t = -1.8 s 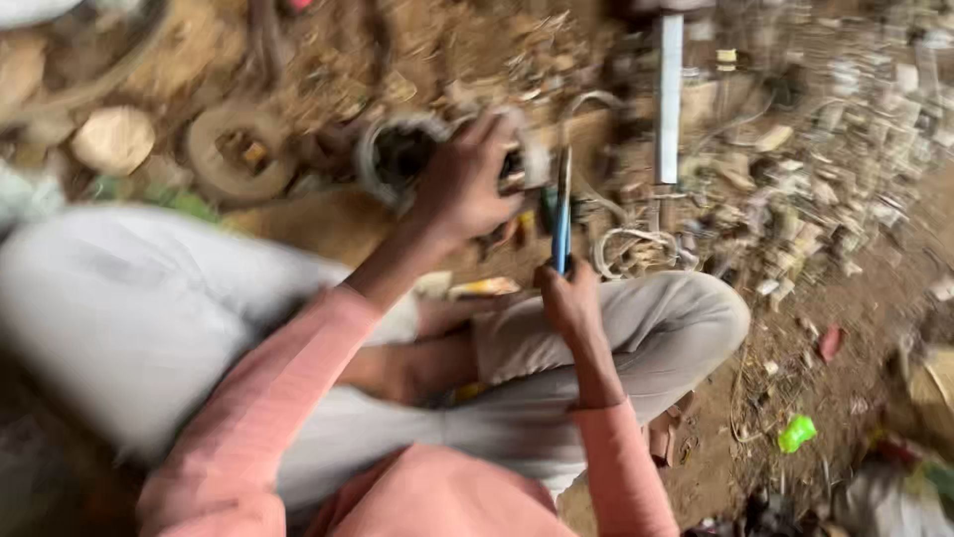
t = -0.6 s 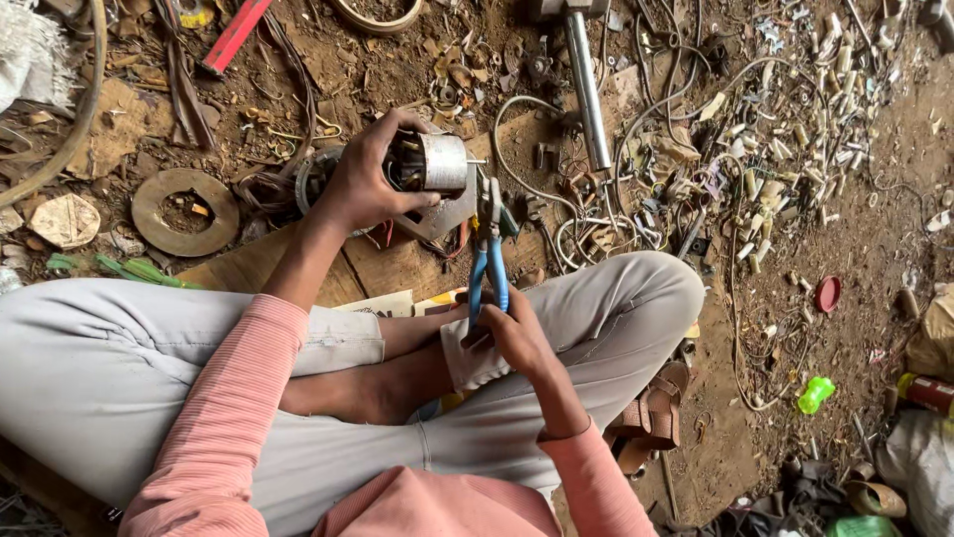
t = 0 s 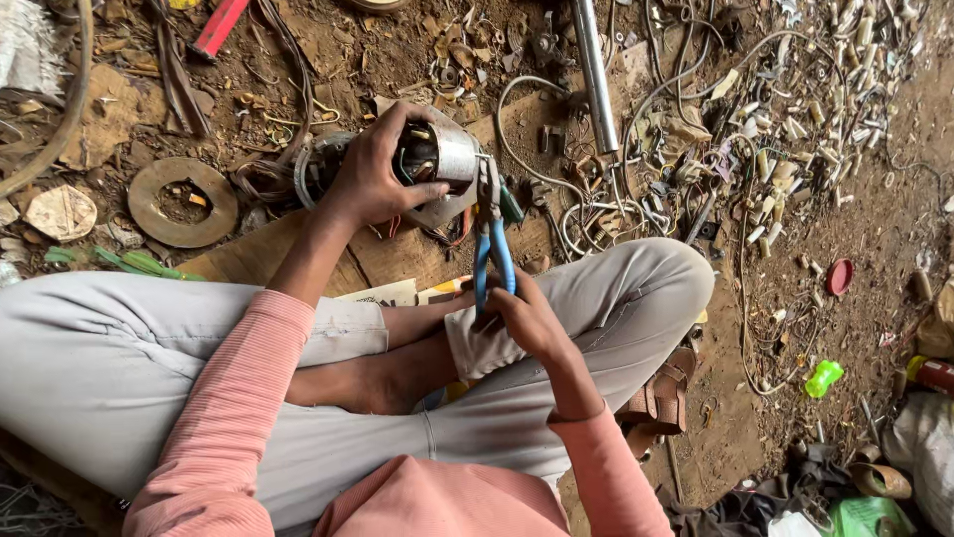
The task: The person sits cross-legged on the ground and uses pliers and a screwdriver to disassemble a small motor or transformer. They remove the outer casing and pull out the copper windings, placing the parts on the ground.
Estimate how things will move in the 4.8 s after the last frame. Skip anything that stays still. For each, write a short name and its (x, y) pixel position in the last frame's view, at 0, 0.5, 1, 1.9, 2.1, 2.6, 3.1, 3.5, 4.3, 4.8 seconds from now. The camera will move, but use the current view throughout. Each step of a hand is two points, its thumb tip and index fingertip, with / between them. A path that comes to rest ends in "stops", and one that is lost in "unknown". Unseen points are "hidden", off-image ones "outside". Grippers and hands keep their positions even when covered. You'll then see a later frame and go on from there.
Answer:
blue-handled pliers: (492, 239) (487, 219) (492, 213) (468, 224) (473, 222) (487, 211) (491, 202) (489, 202) (520, 235) (509, 187)
motor stator with copper windings: (419, 152) (425, 153) (429, 152) (424, 158) (411, 160) (423, 155) (420, 150) (421, 155) (430, 163) (443, 165)
left hand: (446, 190)/(429, 129) (474, 192)/(432, 124) (462, 158)/(437, 127) (459, 168)/(436, 126) (447, 166)/(426, 126) (460, 165)/(436, 122) (456, 160)/(431, 125) (458, 156)/(435, 128) (478, 179)/(433, 125) (484, 186)/(435, 124)
right hand: (490, 290)/(479, 282) (470, 268)/(469, 274) (473, 264)/(481, 258) (465, 267)/(452, 262) (469, 271)/(458, 255) (479, 250)/(462, 251) (485, 253)/(476, 222) (478, 258)/(476, 241) (512, 269)/(509, 239) (503, 225)/(519, 183)

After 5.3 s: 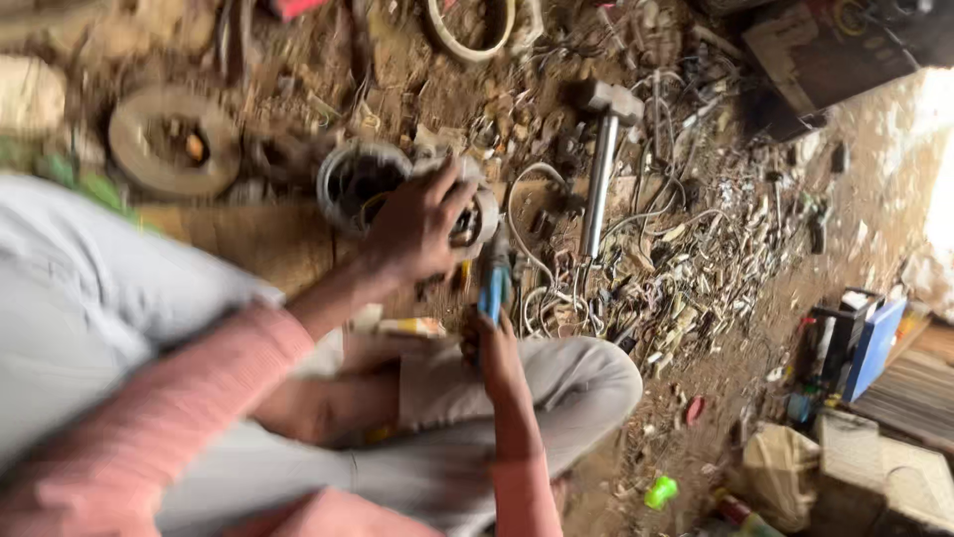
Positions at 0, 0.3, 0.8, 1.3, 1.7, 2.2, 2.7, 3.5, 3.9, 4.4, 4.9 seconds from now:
blue-handled pliers: (495, 280) (638, 327) (611, 313) (508, 300) (521, 311) (495, 293) (518, 299) (532, 301) (486, 328) (517, 323) (488, 312)
silver cylindrical motor casing: (479, 219) (473, 224) (473, 223) (476, 222) (479, 221) (480, 236) (466, 229) (463, 236) (460, 238) (467, 232) (475, 222)
motor stator with copper windings: (464, 224) (458, 230) (461, 226) (459, 224) (460, 223) (463, 237) (445, 237) (446, 239) (441, 241) (448, 238) (456, 231)
left hand: (475, 254)/(473, 187) (473, 253)/(468, 189) (473, 257)/(469, 192) (476, 258)/(467, 191) (472, 259)/(478, 191) (472, 269)/(473, 201) (459, 250)/(480, 209) (469, 263)/(473, 232) (464, 264)/(473, 230) (466, 254)/(470, 222) (470, 259)/(472, 218)
right hand: (487, 312)/(486, 310) (538, 314)/(542, 302) (530, 312)/(545, 301) (483, 330)/(494, 309) (489, 307)/(504, 310) (475, 322)/(487, 314) (485, 323)/(481, 320) (510, 333)/(514, 319) (473, 344)/(468, 349) (488, 337)/(497, 332) (467, 328)/(457, 317)

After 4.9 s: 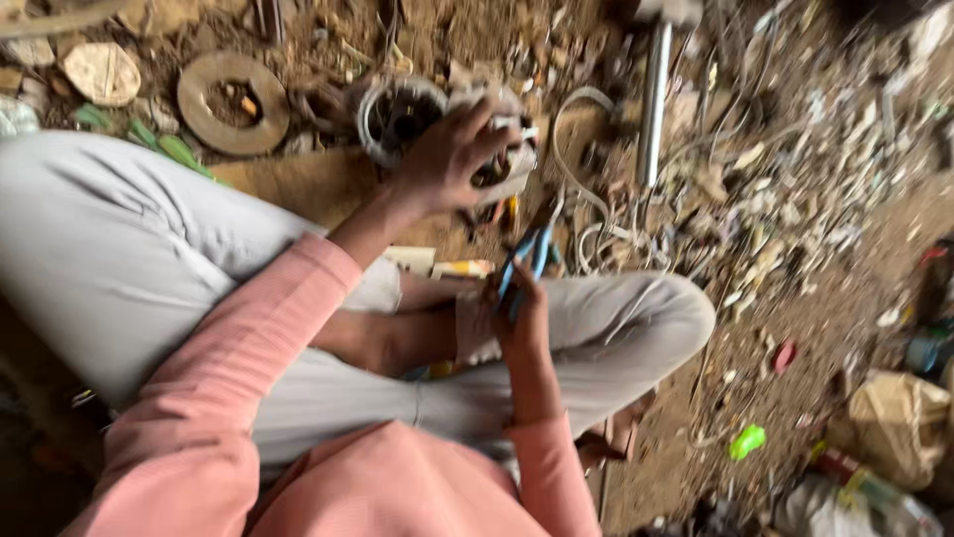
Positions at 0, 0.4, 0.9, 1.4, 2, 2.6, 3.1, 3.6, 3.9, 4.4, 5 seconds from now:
blue-handled pliers: (532, 248) (517, 251) (514, 253) (513, 254) (520, 248) (521, 241) (520, 245) (524, 249) (525, 251) (521, 248) (513, 244)
silver cylindrical motor casing: (510, 151) (490, 150) (477, 129) hidden hidden hidden hidden hidden hidden hidden hidden
motor stator with copper windings: (492, 161) (484, 168) (479, 162) (473, 157) (481, 169) (502, 148) (521, 146) stops
round white-rimmed motor end cover: (401, 121) (401, 121) (401, 121) (401, 121) (401, 121) (401, 121) (409, 117) (368, 122) (319, 34) outside outside
left hand: (509, 190)/(506, 145) (507, 187)/(503, 135) (426, 82)/(507, 96) (495, 109)/(491, 135) (491, 162)/(428, 102) (431, 204)/(433, 111) (386, 197)/(400, 120) (384, 155)/(348, 115) (309, 13)/(308, 40) (293, 16)/outside (521, 201)/(515, 62)
right hand: (512, 264)/(502, 256) (513, 255)/(489, 244) (512, 258)/(489, 248) (514, 257)/(492, 250) (518, 255)/(494, 245) (519, 247)/(497, 242) (518, 253)/(495, 244) (524, 248)/(506, 249) (523, 249)/(504, 249) (517, 247)/(500, 250) (505, 248)/(490, 256)

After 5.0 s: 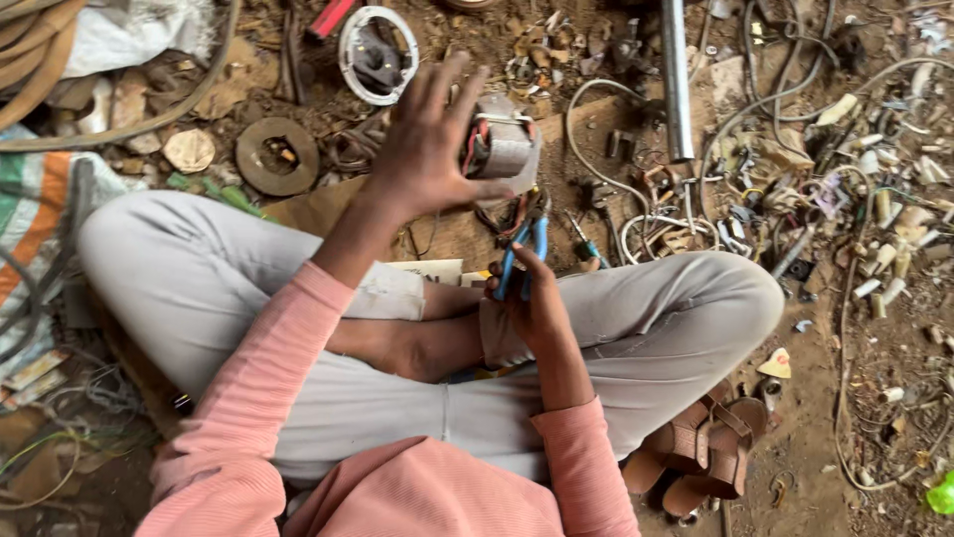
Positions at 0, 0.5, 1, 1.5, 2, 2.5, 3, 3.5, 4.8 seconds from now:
blue-handled pliers: (528, 243) (532, 225) (571, 212) (515, 217) (523, 202) (594, 218) (865, 329) (942, 357) (551, 218)
motor stator with copper windings: (499, 146) (482, 153) (469, 145) (470, 135) (474, 142) stops
left hand: (510, 195)/(472, 75) (482, 195)/(471, 111) (479, 190)/(459, 103) (490, 185)/(425, 58) (492, 181)/(434, 62) (485, 189)/(466, 108) (479, 191)/(465, 113) (484, 194)/(469, 111) (489, 191)/(471, 99)
right hand: (519, 248)/(509, 258) (503, 256)/(508, 251) (542, 253)/(546, 250) (496, 266)/(498, 262) (495, 235)/(504, 244) (537, 223)/(539, 228) (730, 266)/(718, 249) (669, 234)/(667, 213) (523, 253)/(539, 247)

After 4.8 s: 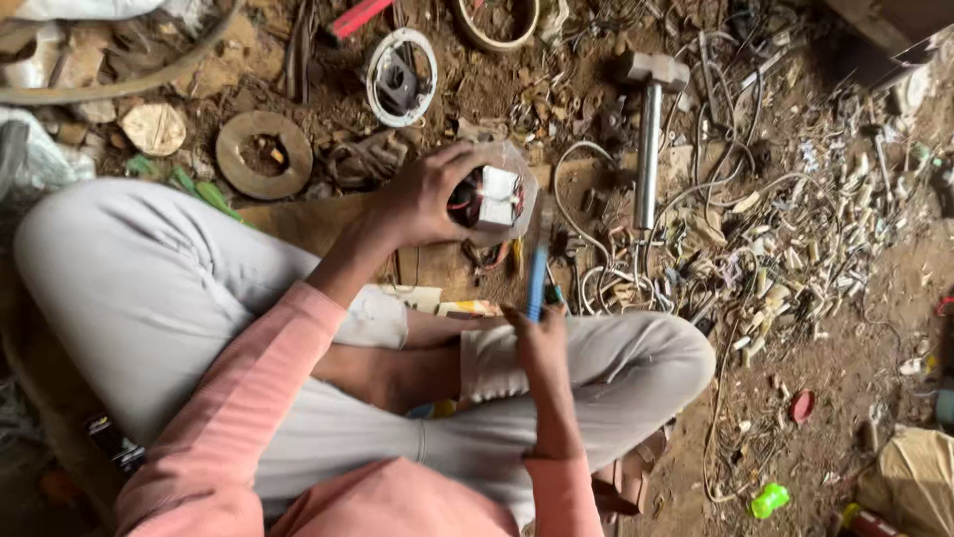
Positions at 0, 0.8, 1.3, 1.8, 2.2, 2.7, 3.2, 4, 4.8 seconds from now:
blue-handled pliers: (538, 272) (654, 335) (609, 345) (576, 239) (565, 198) (558, 193) (557, 199) (557, 194) (548, 203)
motor stator with copper windings: (492, 197) (496, 198) (499, 198) (502, 195) (504, 200) (495, 206) (496, 207) (486, 207) (469, 218)
left hand: (495, 244)/(496, 151) (487, 242)/(500, 157) (491, 244)/(500, 158) (498, 242)/(508, 169) (495, 245)/(505, 195) (490, 240)/(484, 207) (487, 200)/(472, 194) (446, 213)/(447, 211) (415, 232)/(402, 234)
right hand: (508, 302)/(520, 296) (553, 315)/(559, 316) (557, 322)/(581, 320) (527, 283)/(532, 281) (509, 221)/(526, 206) (498, 224)/(514, 232) (499, 224)/(517, 229) (495, 227)/(516, 234) (478, 240)/(509, 240)

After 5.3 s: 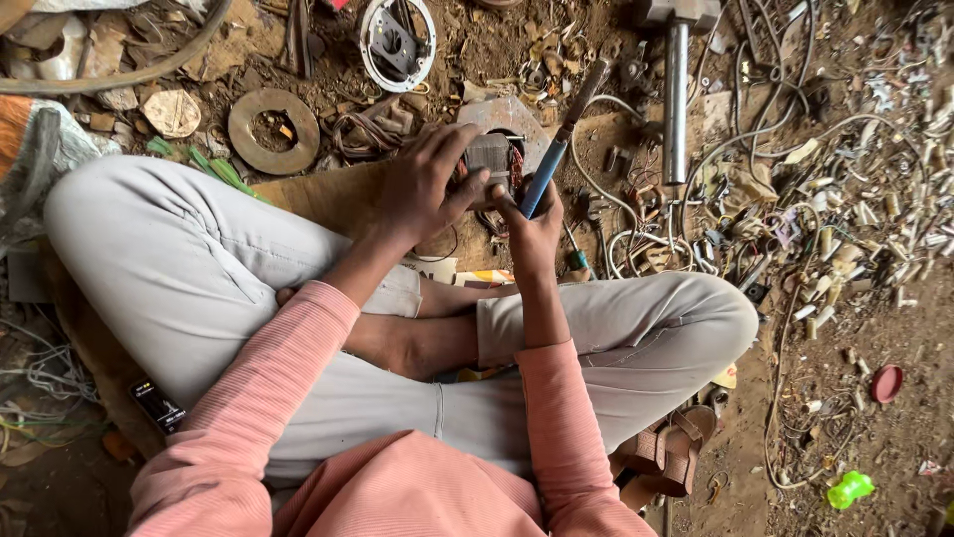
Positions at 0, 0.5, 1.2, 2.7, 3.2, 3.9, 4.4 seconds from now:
blue-handled pliers: (556, 152) (520, 276) (561, 235) (500, 245) (487, 237) (507, 254) (518, 248)
motor stator with copper windings: (490, 161) (479, 160) (483, 165) (462, 172) (464, 168) (458, 156) (458, 163)
left hand: (486, 173)/(476, 129) (464, 165)/(457, 127) (473, 170)/(453, 133) (449, 151)/(467, 131) (450, 142)/(460, 128) (436, 127)/(451, 121) (442, 133)/(454, 121)
right hand: (497, 191)/(519, 190) (497, 293)/(522, 286) (515, 286)/(529, 280) (475, 296)/(472, 300) (474, 283)/(474, 292) (480, 283)/(481, 298) (502, 279)/(500, 287)

